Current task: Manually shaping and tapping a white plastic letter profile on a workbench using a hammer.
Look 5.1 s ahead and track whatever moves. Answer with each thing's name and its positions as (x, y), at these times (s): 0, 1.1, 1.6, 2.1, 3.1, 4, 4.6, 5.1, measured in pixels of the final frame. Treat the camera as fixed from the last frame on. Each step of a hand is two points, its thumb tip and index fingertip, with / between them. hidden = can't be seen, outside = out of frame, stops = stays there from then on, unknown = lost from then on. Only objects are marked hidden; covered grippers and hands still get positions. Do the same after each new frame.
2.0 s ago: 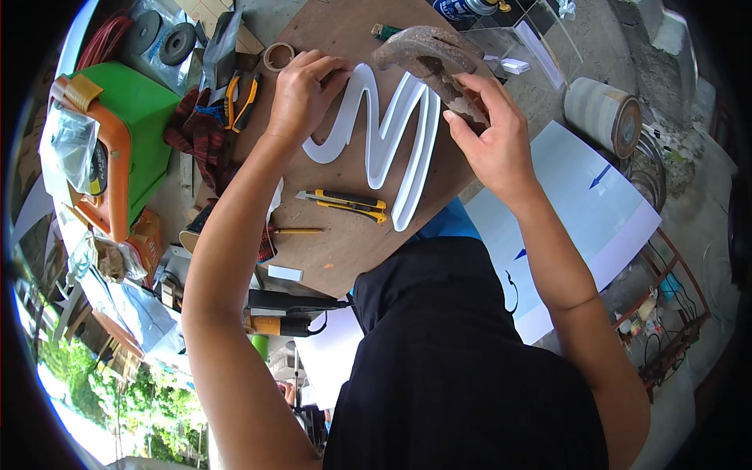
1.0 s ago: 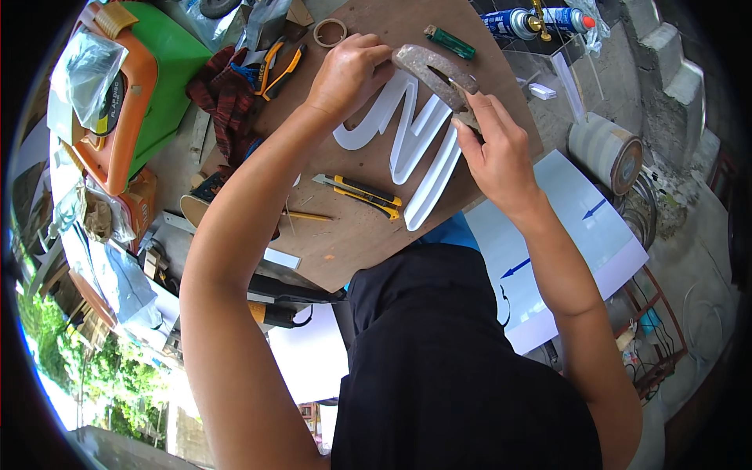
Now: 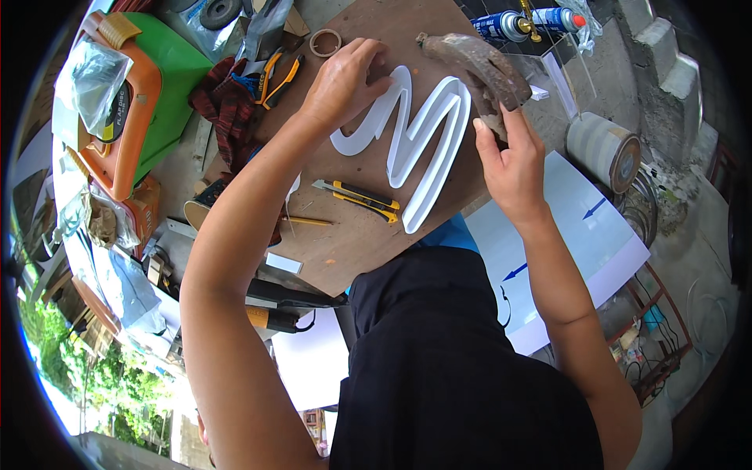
rusty claw hammer: (488, 88) (504, 107) (521, 135) (532, 144) (521, 160) (505, 149) (468, 122) (454, 112)
left hand: (386, 79)/(385, 56) (335, 70)/(339, 39) (311, 238)/(305, 233) (304, 198)/(296, 196) (405, 71)/(410, 64) (395, 76)/(403, 69) stops
right hand: (479, 120)/(489, 89) (493, 132)/(500, 108) (513, 162)/(515, 143) (524, 174)/(526, 149) (510, 187)/(515, 168) (495, 182)/(504, 153) (471, 153)/(482, 124) (460, 145)/(468, 113)

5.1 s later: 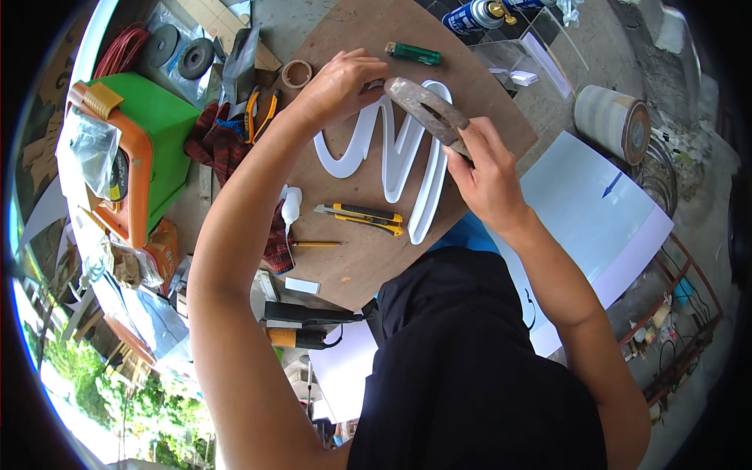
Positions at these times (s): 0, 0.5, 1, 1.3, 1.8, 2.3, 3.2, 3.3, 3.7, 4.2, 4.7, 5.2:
rusty claw hammer: (437, 117) (432, 119) (434, 116) (498, 129) (520, 147) (519, 158) (522, 160) (517, 163) (511, 158) (501, 160) (480, 134) (449, 115)
left hand: (380, 90)/(387, 79) (380, 90)/(390, 79) (379, 92)/(388, 80) (362, 94)/(384, 64) (306, 253)/(299, 247) (300, 209)/(291, 204) (371, 99)/(375, 87) (375, 77)/(379, 68) (377, 84)/(387, 79) (374, 89)/(382, 81) stops
right hand: (450, 149)/(451, 116) (450, 149)/(449, 116) (450, 146)/(451, 116) (493, 159)/(501, 128) (514, 178)/(522, 147) (520, 185)/(521, 158) (521, 189)/(525, 162) (517, 193)/(520, 164) (510, 189)/(516, 157) (500, 192)/(507, 163) (485, 169)/(492, 138) (462, 145)/(466, 112)

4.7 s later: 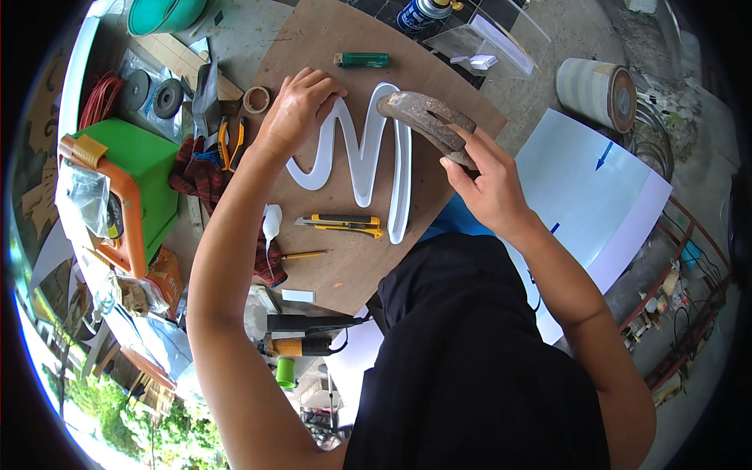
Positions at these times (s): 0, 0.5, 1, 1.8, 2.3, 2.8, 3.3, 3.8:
rusty claw hammer: (437, 127) (403, 114) (395, 102) (393, 107) (394, 102) (394, 101) (388, 103) (407, 102)
right hand: (448, 161)/(450, 129) (421, 141)/(418, 108) (415, 131)/(410, 99) (411, 134)/(404, 103) (414, 132)/(406, 100) (416, 131)/(409, 99) (410, 130)/(402, 98) (424, 131)/(419, 101)

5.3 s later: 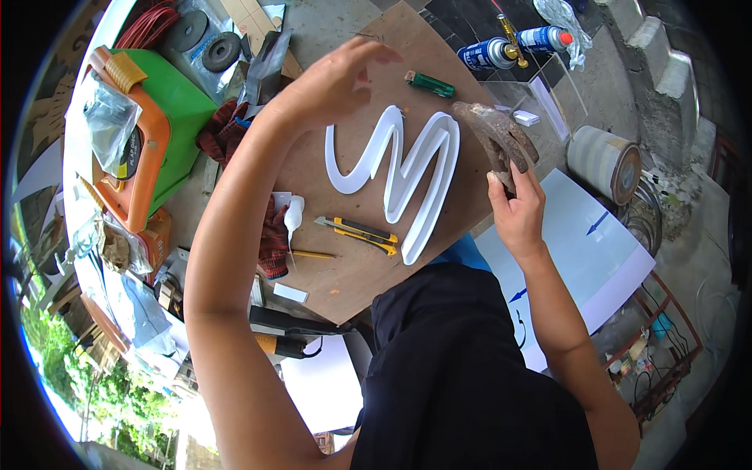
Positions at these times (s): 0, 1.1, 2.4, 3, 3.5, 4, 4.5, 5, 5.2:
rusty claw hammer: (499, 143) (488, 154) (443, 124) (432, 124) (431, 125) (432, 123) (450, 119) (439, 120) (437, 123)
left hand: (366, 83)/(391, 56) (378, 99)/(379, 92) (382, 105)/(385, 96) (380, 105)/(387, 92) (383, 105)/(388, 93) (381, 106)/(386, 94) (384, 117)/(387, 98) (392, 111)/(386, 100) (391, 111)/(384, 101)
right hand: (492, 174)/(499, 149) (483, 191)/(491, 161) (451, 160)/(456, 128) (445, 157)/(447, 125) (445, 158)/(446, 126) (445, 157)/(448, 123) (457, 154)/(461, 125) (451, 155)/(452, 124) (449, 157)/(450, 125)

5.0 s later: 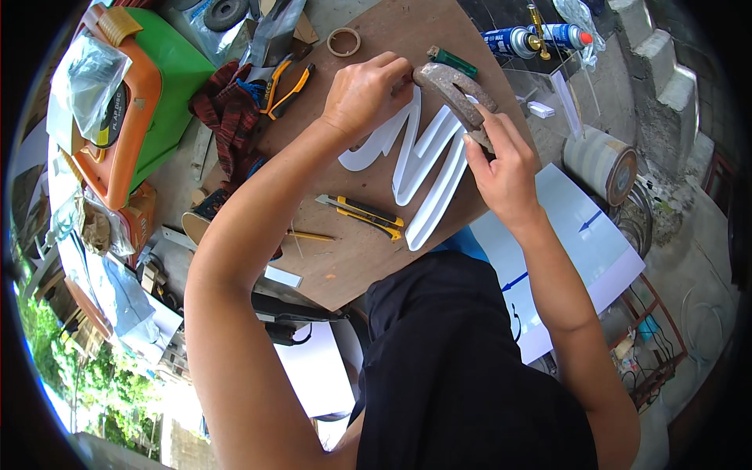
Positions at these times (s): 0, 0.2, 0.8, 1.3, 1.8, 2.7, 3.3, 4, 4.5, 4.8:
rusty claw hammer: (463, 101) (462, 103) (479, 105) (485, 108) (447, 116) (487, 110) (533, 179) (546, 204) (540, 230) (531, 236)
left hand: (409, 87)/(404, 75) (407, 87)/(402, 76) (405, 88)/(398, 75) (394, 93)/(392, 83) (394, 91)/(387, 85) (394, 94)/(390, 75) (394, 180)/(387, 163) (391, 154)/(386, 142) (367, 201)/(356, 195) (326, 223)/(313, 219)
right hand: (471, 138)/(476, 107) (470, 140)/(475, 107) (478, 140)/(486, 109) (485, 143)/(491, 111) (464, 149)/(466, 112) (483, 152)/(491, 121) (526, 212)/(534, 187) (542, 231)/(548, 211) (531, 263)/(539, 236) (522, 271)/(530, 243)

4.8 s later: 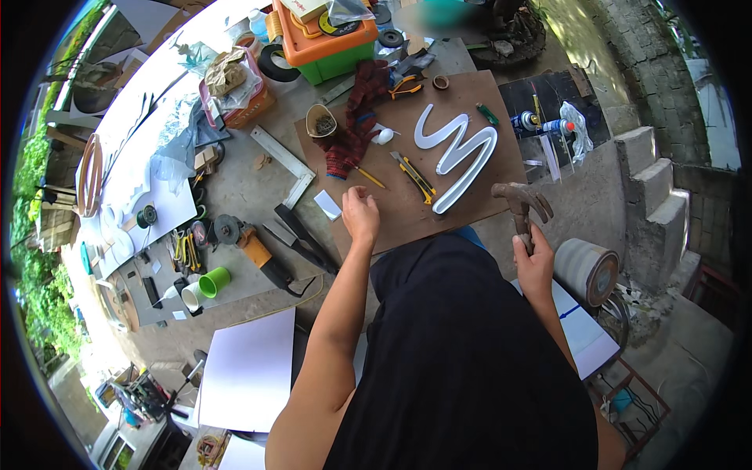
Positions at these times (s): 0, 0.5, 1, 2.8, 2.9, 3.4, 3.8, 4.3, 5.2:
rusty claw hammer: (521, 213) (520, 211) (551, 201) (528, 182) (524, 177) (516, 161) (493, 153) stops
left hand: (371, 197)/(364, 190) (367, 200)/(359, 197) (425, 206)/(422, 204) (455, 147)/(459, 142) (455, 147)/(460, 142) (457, 146)/(461, 141) (457, 146)/(461, 140) (460, 141)/(462, 137) (458, 140)/(462, 136)
right hand: (515, 239)/(520, 224) (519, 238)/(526, 220) (552, 222)/(553, 206) (529, 202)/(531, 193) (526, 200)/(529, 183) (519, 179)/(521, 168) (501, 169)/(501, 150) (499, 168)/(495, 148) (500, 168)/(495, 147)

